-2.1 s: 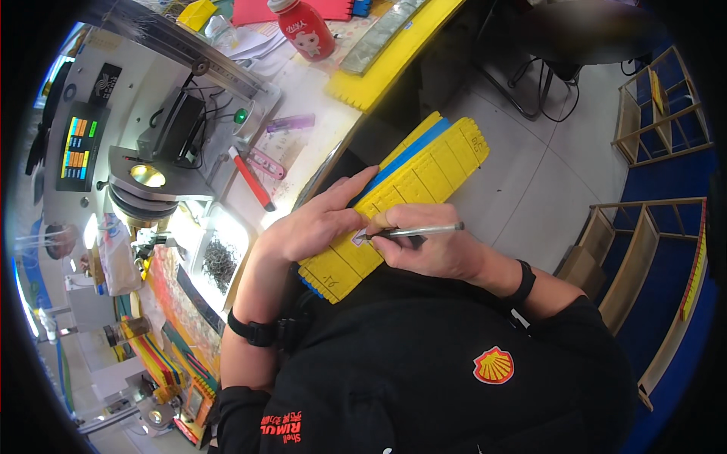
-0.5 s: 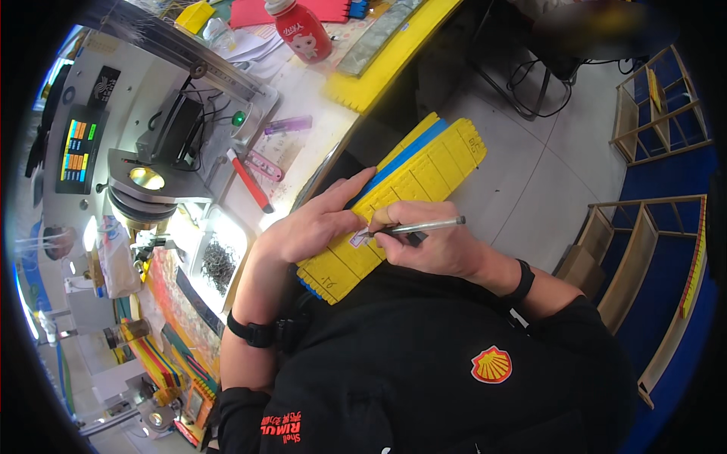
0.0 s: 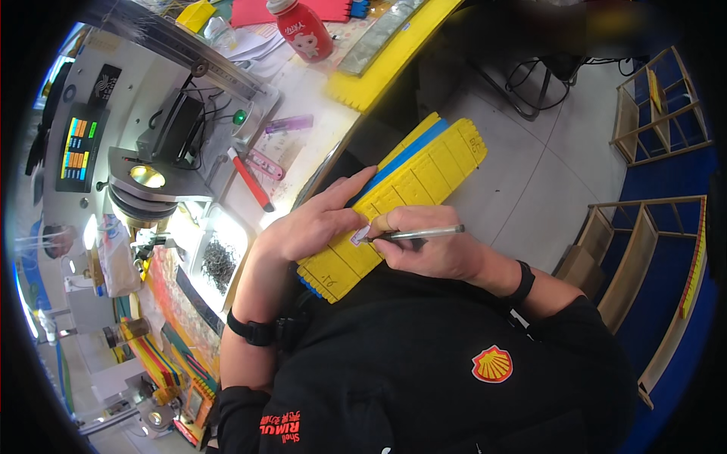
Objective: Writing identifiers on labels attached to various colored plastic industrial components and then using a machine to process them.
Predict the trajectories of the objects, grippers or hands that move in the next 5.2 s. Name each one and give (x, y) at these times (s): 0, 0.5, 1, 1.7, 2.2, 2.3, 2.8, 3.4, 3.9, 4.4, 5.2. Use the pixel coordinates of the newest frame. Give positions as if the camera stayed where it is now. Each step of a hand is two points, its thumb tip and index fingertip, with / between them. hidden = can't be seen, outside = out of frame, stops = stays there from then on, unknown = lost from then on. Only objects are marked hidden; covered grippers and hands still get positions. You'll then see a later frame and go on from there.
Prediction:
clear ballpoint pen: (416, 234) (413, 235) (418, 230) (417, 229) (420, 226) (425, 221) (510, 91) outside outside (592, 126) (504, 124)
stack of yellow and blue plastic boards: (392, 205) (392, 206) (393, 204) (393, 203) (393, 202) (394, 198) (397, 208) (402, 205) (402, 208) (398, 186) (388, 182)
red plastic board: (300, 8) (300, 8) (300, 8) (300, 8) (300, 8) (300, 8) (300, 8) (299, 4) outside (471, 200) (400, 209)
left hand: (362, 218)/(369, 174) (357, 223)/(367, 176) (359, 221)/(368, 176) (361, 222)/(368, 175) (362, 221)/(368, 174) (362, 217)/(370, 171) (372, 223)/(376, 175) (385, 221)/(382, 173) (388, 226)/(384, 176) (364, 212)/(373, 163) (352, 219)/(365, 173)
right hand: (380, 245)/(383, 237) (378, 246)/(378, 238) (385, 241)/(379, 232) (386, 239)/(381, 232) (386, 236)/(383, 227) (388, 231)/(387, 221) (478, 70)/(459, 56) (350, 13)/outside outside (568, 123)/(562, 124) (476, 126)/(472, 126)

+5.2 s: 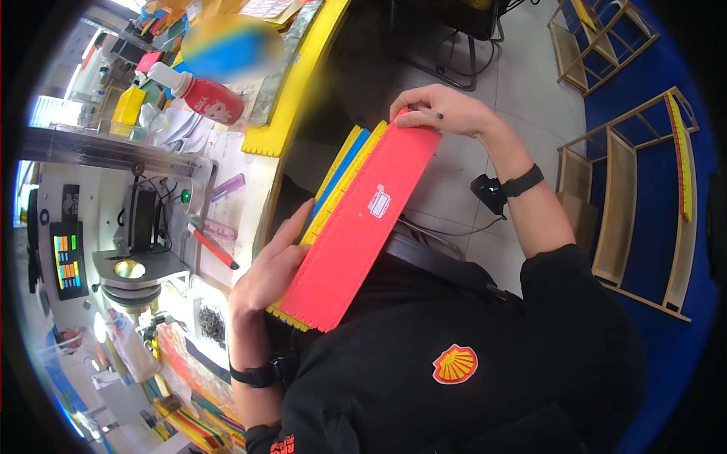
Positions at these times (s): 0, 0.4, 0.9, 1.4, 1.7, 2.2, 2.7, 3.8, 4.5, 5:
clear ballpoint pen: (425, 110) (481, 98) (510, 108) (390, 203) (380, 183) (536, 115) (397, 219) (387, 230) (389, 224) (391, 223)
stack of yellow and blue plastic boards: (331, 208) (340, 201) (270, 139) (207, 136) (235, 146) (309, 198) (329, 221) stops
red plastic board: (362, 225) (393, 203) outside (280, 107) (307, 122) (351, 227) (353, 253) stops
left hand: (308, 253)/(309, 207) (312, 252)/(311, 205) (265, 225)/(208, 163) (238, 172)/(193, 143) (250, 187)/(225, 142) (308, 267)/(294, 200) (320, 264)/(321, 229) stops
right hand: (398, 123)/(396, 124) (455, 101)/(449, 103) (462, 102)/(447, 73) (336, 206)/(351, 197) (319, 187)/(338, 170) (549, 64)/(469, 56) (361, 223)/(352, 230) (355, 246)/(353, 241) (357, 240)/(356, 234) (360, 239)/(356, 233)

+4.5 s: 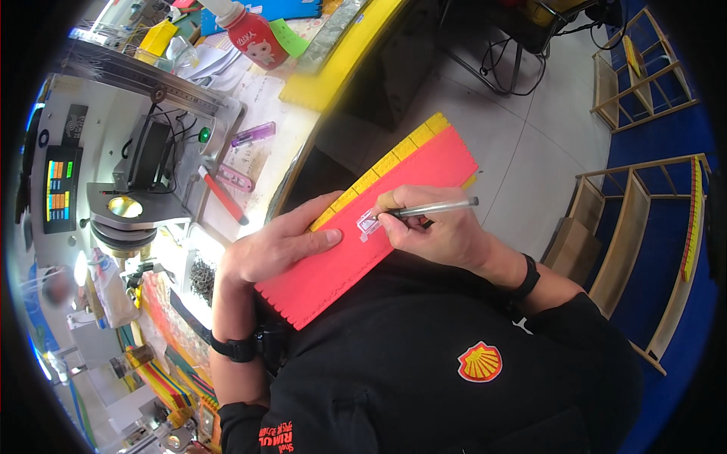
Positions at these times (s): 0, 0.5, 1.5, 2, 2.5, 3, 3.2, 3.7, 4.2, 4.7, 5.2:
clear ballpoint pen: (425, 209) (427, 208) (429, 213) (426, 213) (426, 213) (428, 212) (428, 210) (428, 208) (477, 160) (500, 130) (470, 146)
stack of yellow and blue plastic boards: (358, 188) (358, 188) (358, 187) (358, 188) (358, 188) (359, 187) (359, 187) (360, 186) (361, 185) (375, 193) (375, 190)
red plastic board: (363, 227) (364, 227) (364, 226) (364, 226) (364, 225) (364, 225) (365, 225) (366, 225) (367, 225) (391, 241) (391, 239)
right hand: (387, 218)/(388, 212) (390, 218)/(389, 210) (389, 221)/(389, 217) (387, 224)/(388, 218) (387, 223)/(386, 218) (390, 221)/(390, 218) (391, 220)/(391, 218) (391, 218)/(391, 215) (439, 154)/(429, 155) (475, 114)/(481, 90) (447, 138)/(441, 127)

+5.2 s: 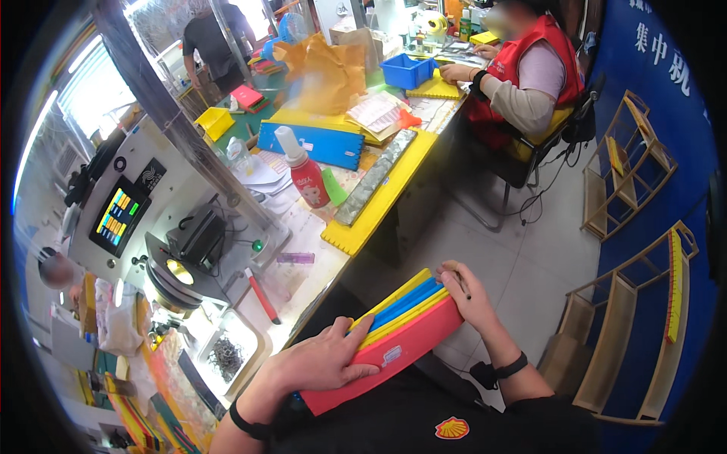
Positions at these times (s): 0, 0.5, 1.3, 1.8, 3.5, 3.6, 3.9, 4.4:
clear ballpoint pen: (461, 284) (457, 287) (499, 253) (494, 279) (486, 280) (484, 280) (460, 267) (474, 248)
stack of yellow and blue plastic boards: (382, 317) (379, 318) (399, 295) (402, 293) (395, 301) (395, 304) (383, 306) (366, 244)
red plastic board: (390, 355) (384, 358) (413, 322) (409, 323) (402, 333) (402, 334) (392, 333) (406, 254)
left hand: (378, 368)/(365, 318) (376, 370)/(367, 320) (357, 362)/(366, 293) (357, 362)/(362, 291) (361, 367)/(363, 301) (363, 368)/(366, 303) (365, 365)/(363, 301) (387, 304)/(345, 244)
right hand: (443, 278)/(439, 268) (443, 274)/(432, 268) (492, 271)/(481, 255) (477, 273)/(470, 261) (467, 272)/(456, 263) (467, 273)/(456, 264) (442, 264)/(432, 240) (480, 232)/(452, 207)

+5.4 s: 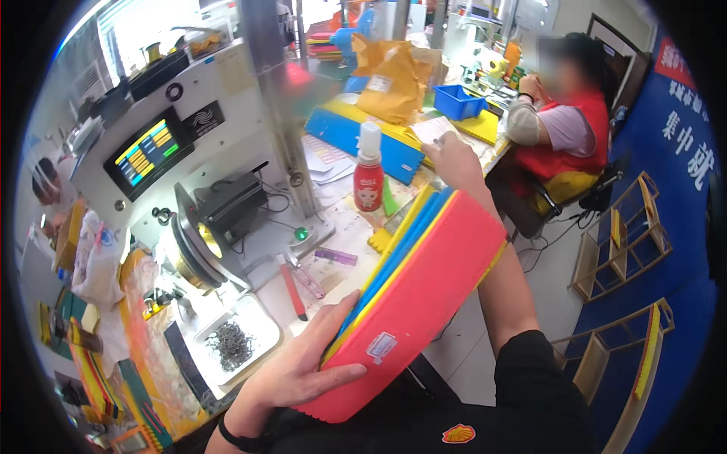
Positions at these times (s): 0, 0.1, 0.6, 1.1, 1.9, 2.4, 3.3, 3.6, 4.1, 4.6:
clear ballpoint pen: (461, 154) (456, 143) (512, 141) (516, 314) (517, 345) (441, 344) (432, 348) (432, 347) (434, 345) (437, 345)
stack of yellow and blue plastic boards: (378, 278) (369, 281) (362, 263) (424, 199) (419, 303) (405, 304) stops
red plastic board: (407, 306) (399, 307) (395, 292) (445, 228) (418, 316) (372, 330) stops
blue plastic board: (363, 145) (357, 141) (435, 77) (498, 234) (412, 340) (383, 348) stops
left hand: (364, 372)/(348, 294) (361, 376)/(345, 297) (365, 368)/(343, 291) (444, 264)/(407, 207) (395, 363)/(404, 294) (382, 352)/(373, 320) stops
right hand: (426, 150)/(443, 147) (411, 154)/(436, 149) (496, 132)/(491, 132) (486, 331)/(474, 306) (547, 288)/(489, 317) (416, 354)/(410, 337) (407, 349)/(408, 345) stops

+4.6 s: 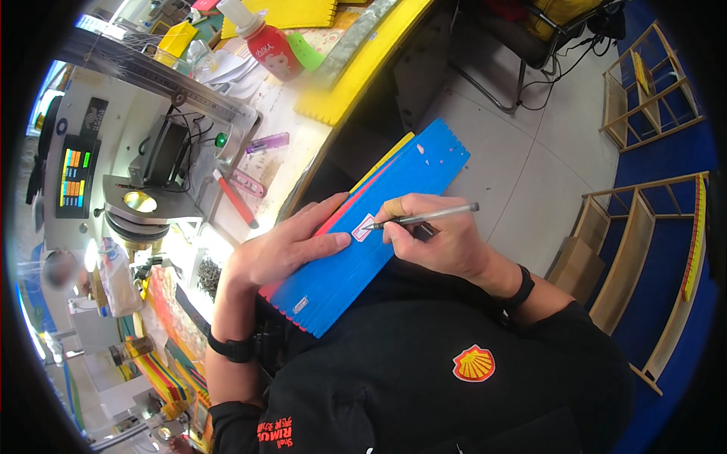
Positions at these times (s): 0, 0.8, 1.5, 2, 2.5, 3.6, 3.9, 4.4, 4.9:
clear ballpoint pen: (423, 217) (421, 213) (420, 223) (419, 223) (424, 220) (423, 218) (423, 215) (509, 140) (586, 79)
stack of yellow and blue plastic boards: (371, 171) (372, 171) (371, 171) (371, 171) (371, 171) (371, 173) (371, 172) (370, 178) (355, 152)
left hand: (348, 238)/(348, 200) (347, 237)/(346, 200) (349, 237)/(349, 198) (348, 238)/(345, 199) (348, 237)/(345, 199) (349, 238)/(346, 200) (348, 238)/(346, 200) (359, 240)/(362, 212) (352, 240)/(338, 180)
right hand: (388, 227)/(383, 220) (388, 223)/(383, 217) (387, 235)/(382, 226) (388, 233)/(382, 227) (389, 231)/(386, 223) (389, 228)/(386, 221) (390, 226)/(387, 219) (489, 131)/(473, 117) (587, 61)/(559, 43)

